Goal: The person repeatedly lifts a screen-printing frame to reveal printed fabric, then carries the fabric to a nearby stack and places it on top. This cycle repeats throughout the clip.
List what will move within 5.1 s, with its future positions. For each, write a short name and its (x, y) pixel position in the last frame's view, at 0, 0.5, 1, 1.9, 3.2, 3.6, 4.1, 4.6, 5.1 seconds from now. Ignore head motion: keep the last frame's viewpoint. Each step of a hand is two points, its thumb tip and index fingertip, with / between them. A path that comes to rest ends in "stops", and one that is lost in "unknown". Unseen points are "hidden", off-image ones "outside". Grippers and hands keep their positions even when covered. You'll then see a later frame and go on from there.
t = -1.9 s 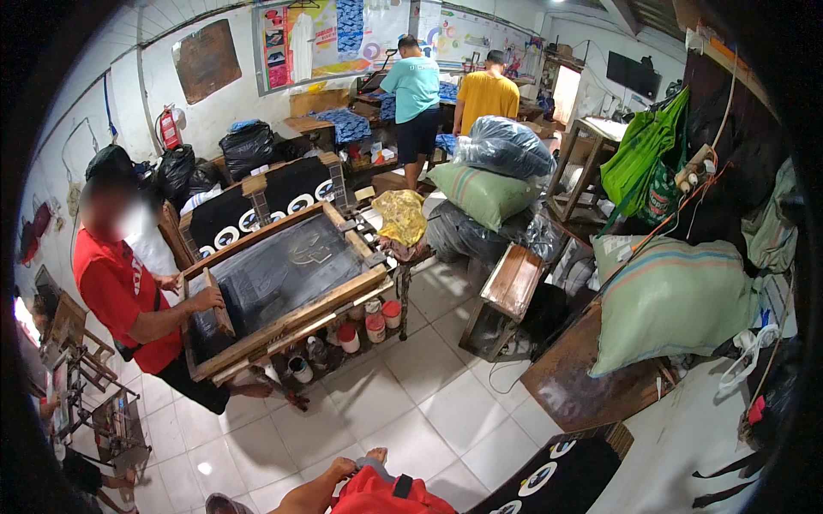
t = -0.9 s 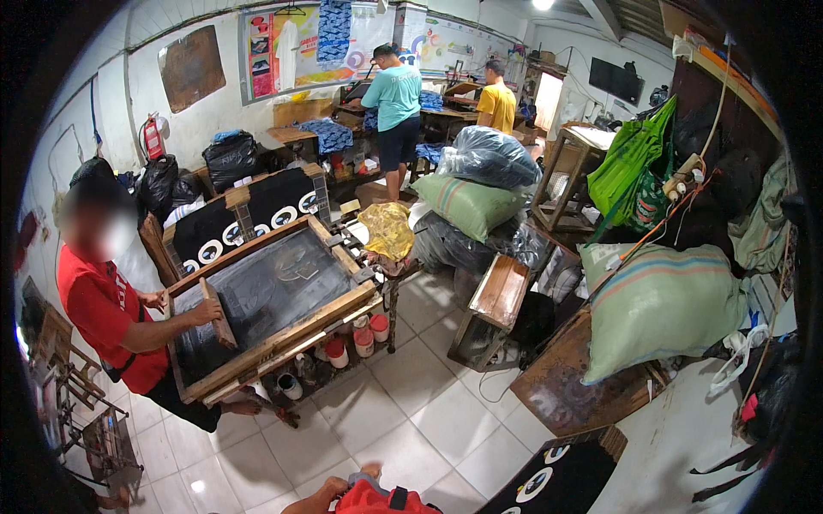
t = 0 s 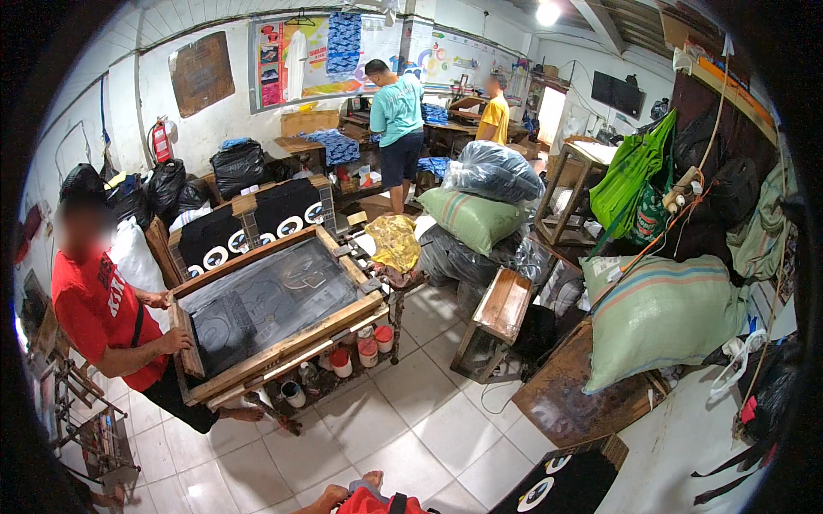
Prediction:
board with black cat-print fabric: hidden hidden hidden hidden hidden (281, 338) (274, 319) (260, 328) (351, 454)
left hand: (351, 501)/(350, 502) (346, 488)/(349, 491) (346, 480)/(349, 484) (341, 470)/(343, 471) (322, 451)/(326, 457) (279, 361)/(282, 360) (270, 357)/(275, 359) (261, 387)/(255, 390) outside
right hand: outside outside outside outside (455, 362)/(331, 366) (461, 410)/(445, 409) (468, 456)/(463, 461) (474, 453)/(467, 454) (543, 475)/(531, 478)

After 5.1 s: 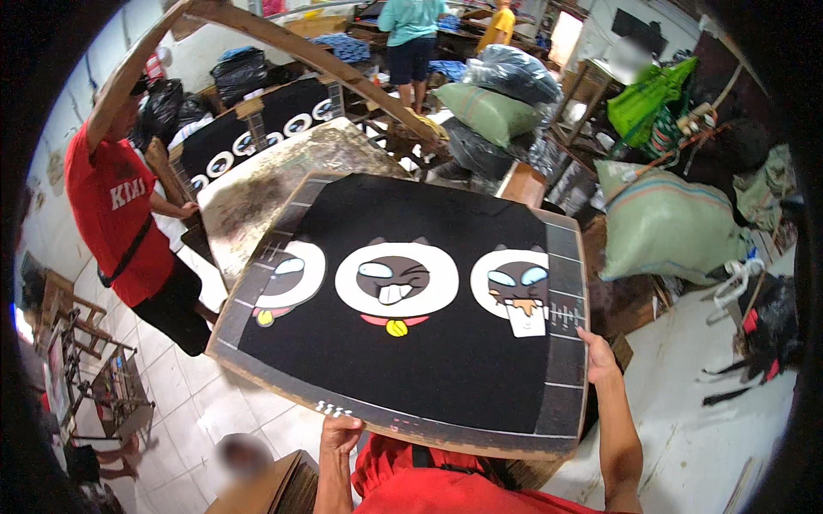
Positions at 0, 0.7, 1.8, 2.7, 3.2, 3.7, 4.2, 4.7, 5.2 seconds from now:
board with black cat-print fabric: (405, 302) (577, 263) (539, 310) (530, 399) (540, 394) (543, 391) (544, 389) (546, 389) (555, 387)
left hand: (355, 422)/(348, 399) (435, 289)/(469, 300) (424, 277)/(417, 294) (424, 334)/(415, 342) (399, 361)/(390, 366) (411, 351)/(402, 357) (416, 348)/(405, 354) (416, 350)/(405, 355) (427, 340)/(419, 347)
right hand: (584, 329)/(572, 333) (678, 448)/(682, 450) (587, 299)/(599, 299) (551, 410)/(561, 411) (565, 394)/(571, 396) (561, 392)/(572, 394) (559, 392)/(569, 394) (565, 389)/(572, 391) (559, 422)/(564, 428)

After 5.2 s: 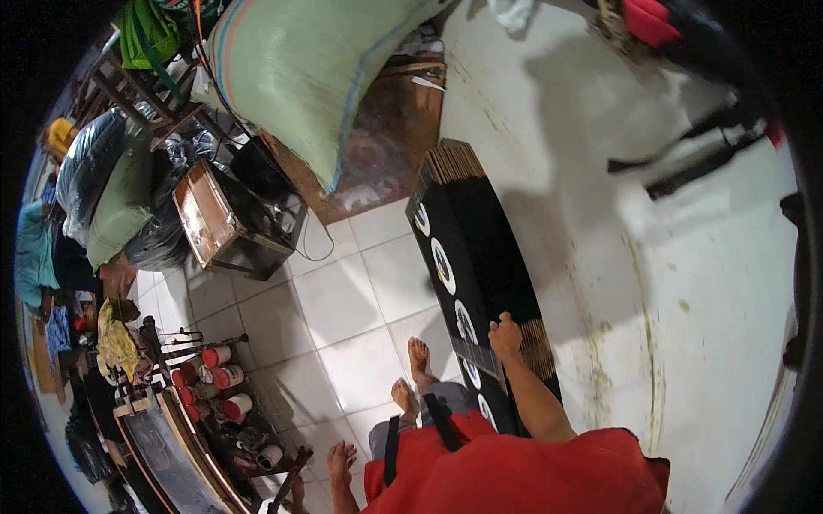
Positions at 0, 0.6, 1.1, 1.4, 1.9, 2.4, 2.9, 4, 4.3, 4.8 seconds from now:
left hand: (340, 443)/(345, 445) (322, 467)/(328, 468) (297, 445)/(301, 446) (302, 462)/(307, 464) (316, 448)/(320, 449) (336, 462)/(339, 461) (377, 485)/(375, 480) (321, 468)/(325, 466) (322, 467)/(326, 466) (342, 471)/(349, 470)
right hand: (494, 323)/(504, 317) (498, 381)/(502, 372) (485, 390)/(498, 369) (482, 390)/(499, 369) (472, 422)/(488, 408) (475, 419)/(486, 403) (466, 400)/(472, 391) (425, 396)/(426, 390) (430, 395)/(431, 388) (439, 394)/(441, 390)

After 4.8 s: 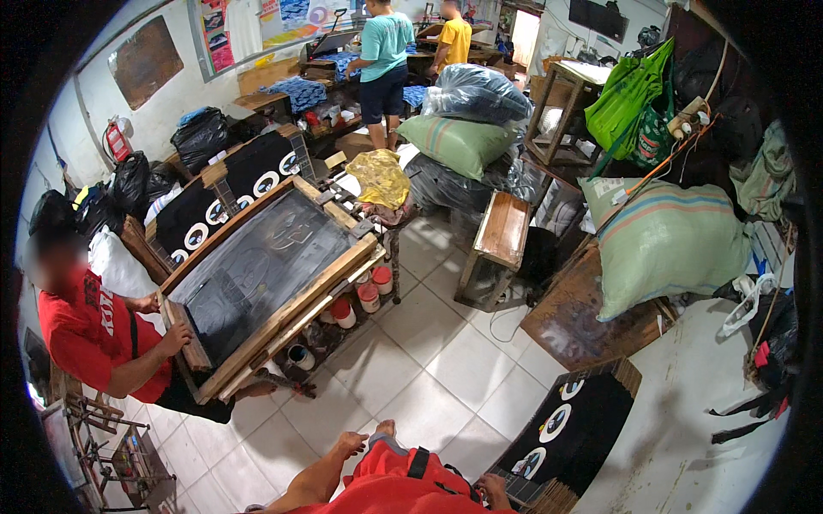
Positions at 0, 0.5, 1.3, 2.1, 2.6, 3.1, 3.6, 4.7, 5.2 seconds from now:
board with black cat-print fabric: hidden hidden hidden (268, 343) (270, 291) (258, 279) (263, 325) (535, 441) (591, 448)
left hand: (368, 435)/(365, 440) (360, 431)/(358, 436) (350, 412)/(347, 413) (355, 425)/(356, 429) (276, 313)/(286, 313) (269, 307)/(271, 310) (279, 400)/(276, 404) (386, 481)/(398, 466) (434, 441)/(445, 435)
right hand: (480, 477)/(482, 477) (477, 477)/(478, 477) (461, 469)/(462, 470) (471, 473)/(473, 472) (485, 476)/(487, 474) (468, 443)/(471, 440) (482, 421)/(484, 416) (724, 395)/(742, 353) (698, 501)/(714, 463)

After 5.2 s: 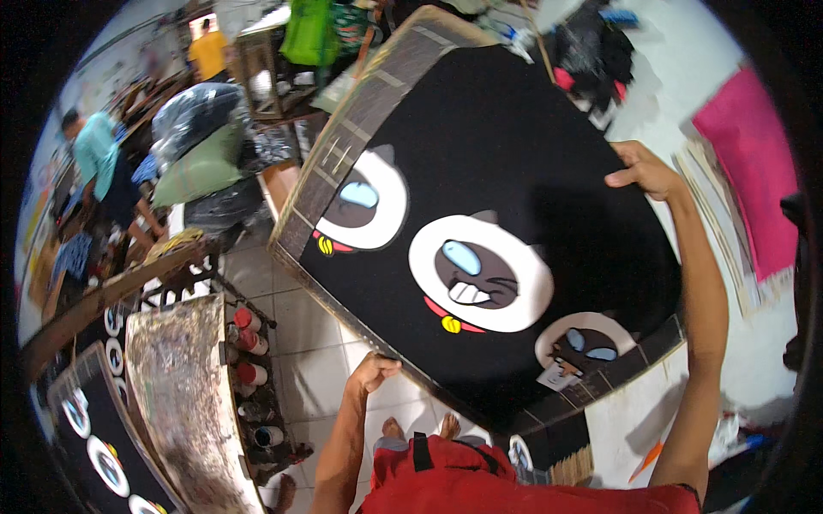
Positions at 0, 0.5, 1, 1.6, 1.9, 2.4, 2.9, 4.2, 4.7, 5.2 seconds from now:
board with black cat-print fabric: (486, 244) (476, 359) (499, 407) (506, 392) (510, 394) (510, 397) stops
left hand: (396, 366)/(397, 355) (334, 452)/(336, 458) (380, 437)/(372, 431) (371, 476)/(371, 474) (374, 470)/(369, 465) (371, 472)/(369, 469) (373, 468)/(372, 467) (367, 434)/(362, 429) (364, 420)/(362, 418) (345, 442)/(347, 444)
right hand: (608, 188)/(589, 161) (503, 376)/(508, 369) (515, 422)/(520, 414) (525, 411)/(527, 408) (530, 410)/(532, 408) (532, 410)/(534, 409) (535, 407)/(536, 406) (499, 453)/(507, 448) (489, 447)/(493, 445) (483, 420)/(488, 423)

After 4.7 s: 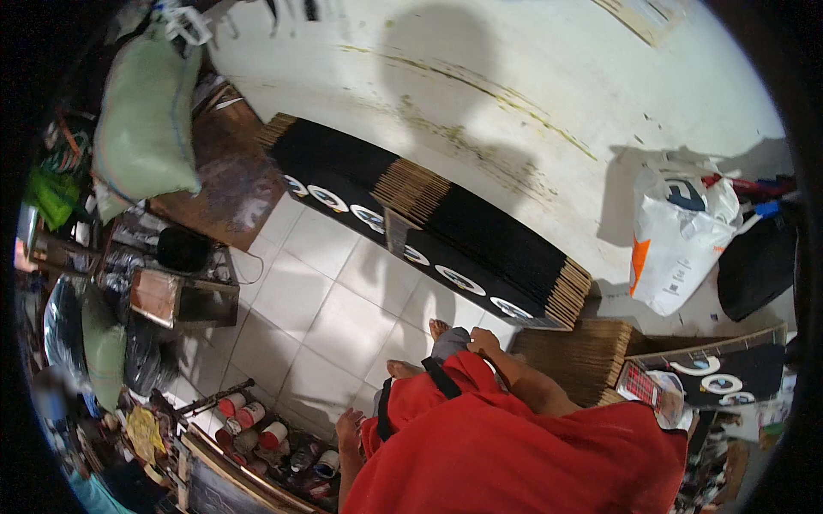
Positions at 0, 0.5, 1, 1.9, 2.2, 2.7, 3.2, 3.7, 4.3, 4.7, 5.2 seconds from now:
left hand: (353, 412)/(352, 408) (364, 432)/(368, 431) (393, 397)/(392, 394) outside outside outside outside/(245, 504) (258, 410)/(268, 416) (417, 380)/(421, 382) (382, 390)/(385, 389) (384, 383)/(387, 382)
right hand: (471, 344)/(474, 338) (450, 316)/(457, 314) (404, 258)/(406, 254) (390, 260)/(391, 259) (361, 282)/(364, 276) (394, 265)/(396, 261) (385, 273)/(386, 269) (384, 270)/(387, 271) (380, 272)/(383, 272) (369, 277)/(375, 278) (388, 266)/(393, 264)

